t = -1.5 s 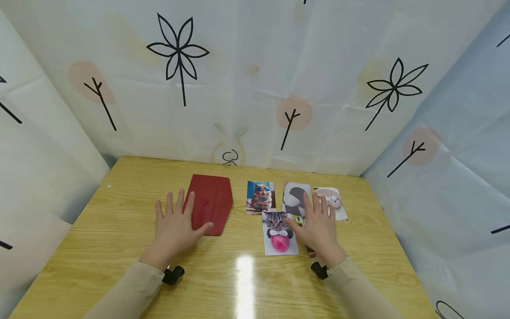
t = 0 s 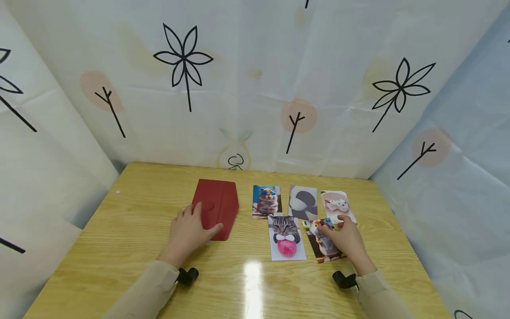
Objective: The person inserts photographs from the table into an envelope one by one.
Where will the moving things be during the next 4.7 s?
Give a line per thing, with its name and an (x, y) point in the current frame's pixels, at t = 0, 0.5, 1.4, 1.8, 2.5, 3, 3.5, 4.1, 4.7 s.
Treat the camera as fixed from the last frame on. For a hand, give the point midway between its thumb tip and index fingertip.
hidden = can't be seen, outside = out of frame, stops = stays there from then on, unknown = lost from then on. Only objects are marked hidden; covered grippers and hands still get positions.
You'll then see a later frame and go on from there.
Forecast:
red envelope: (216, 208) (216, 208) (216, 210) (217, 211) (218, 209) (222, 211) (228, 210) (229, 210) (232, 210)
photo of hamster in apron: (324, 240) (324, 240) (326, 239) (327, 238) (322, 218) (294, 208) (274, 207) (258, 211) (249, 210)
left hand: (208, 216) (204, 214) (201, 223) (200, 225) (199, 221) (204, 223) (211, 225) (215, 227) (218, 226)
right hand: (329, 223) (329, 231) (329, 232) (336, 227) (329, 207) (309, 197) (287, 194) (269, 197) (255, 196)

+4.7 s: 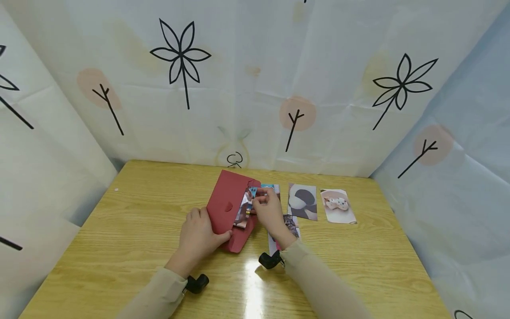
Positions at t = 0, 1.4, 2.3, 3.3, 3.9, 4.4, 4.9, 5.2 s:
photo of hamster in apron: (245, 209) (236, 210) (234, 210) (234, 209) (231, 209) stops
photo of gray and white eye masks: (303, 202) (303, 202) (303, 202) (295, 198) (298, 199) (291, 188) (265, 195) (250, 203)
left hand: (216, 224) (212, 226) (210, 227) stops
right hand: (253, 195) (282, 194) (310, 194) (308, 202) (316, 196) (309, 186) (283, 193) (270, 201)

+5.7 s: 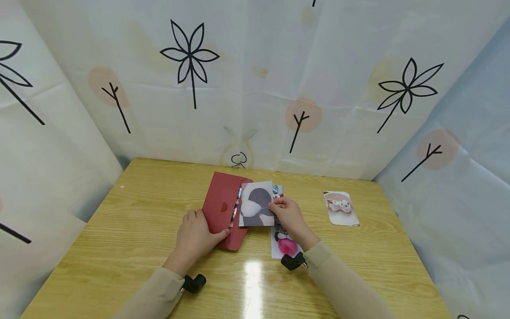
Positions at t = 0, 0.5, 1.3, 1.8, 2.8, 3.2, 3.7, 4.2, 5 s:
photo of gray and white eye masks: (257, 204) (257, 202) (248, 202) (244, 204) (239, 208) stops
right hand: (269, 206) (269, 203) (258, 201) (250, 202) (242, 203) (260, 201) (284, 205) (293, 212) (292, 221)

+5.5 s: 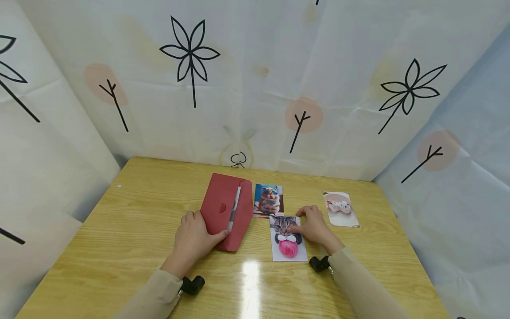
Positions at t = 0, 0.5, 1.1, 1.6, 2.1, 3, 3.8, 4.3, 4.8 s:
photo of cat with pink yarn: (288, 238) (288, 239) (292, 236) (290, 225) (273, 212) (252, 215) (245, 217) (242, 217) (240, 215)
right hand: (291, 224) (292, 224) (297, 216) (300, 205) (290, 194) (269, 195) (253, 197) (246, 197) (259, 195)

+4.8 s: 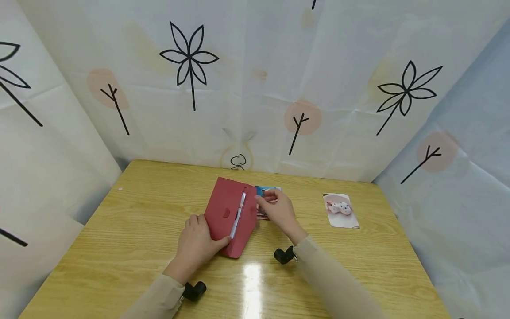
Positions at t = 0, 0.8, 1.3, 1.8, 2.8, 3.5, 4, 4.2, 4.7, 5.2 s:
photo of pink eye mask: (341, 211) (341, 211) (341, 211) (341, 211) (336, 209) (331, 214) (328, 216) (324, 216) (315, 207) (301, 203)
right hand: (259, 196) (296, 198) (311, 194) (333, 198) (346, 209) (338, 213) (338, 213) (336, 211) (326, 200) (313, 198)

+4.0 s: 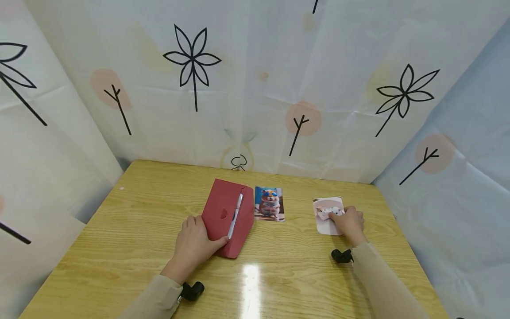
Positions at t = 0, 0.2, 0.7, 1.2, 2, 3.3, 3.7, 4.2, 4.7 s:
photo of cat with pink yarn: (235, 216) (236, 217) (235, 217) (235, 217) (236, 217) (233, 234) (234, 235) hidden hidden
photo of pink eye mask: (328, 215) (324, 215) (315, 205) (302, 201) (275, 200) (254, 211) (252, 213) (245, 213) (239, 216)
right hand: (338, 214) (336, 211) (326, 200) (313, 198) (286, 198) (267, 208) (265, 207) (251, 208) (240, 212)

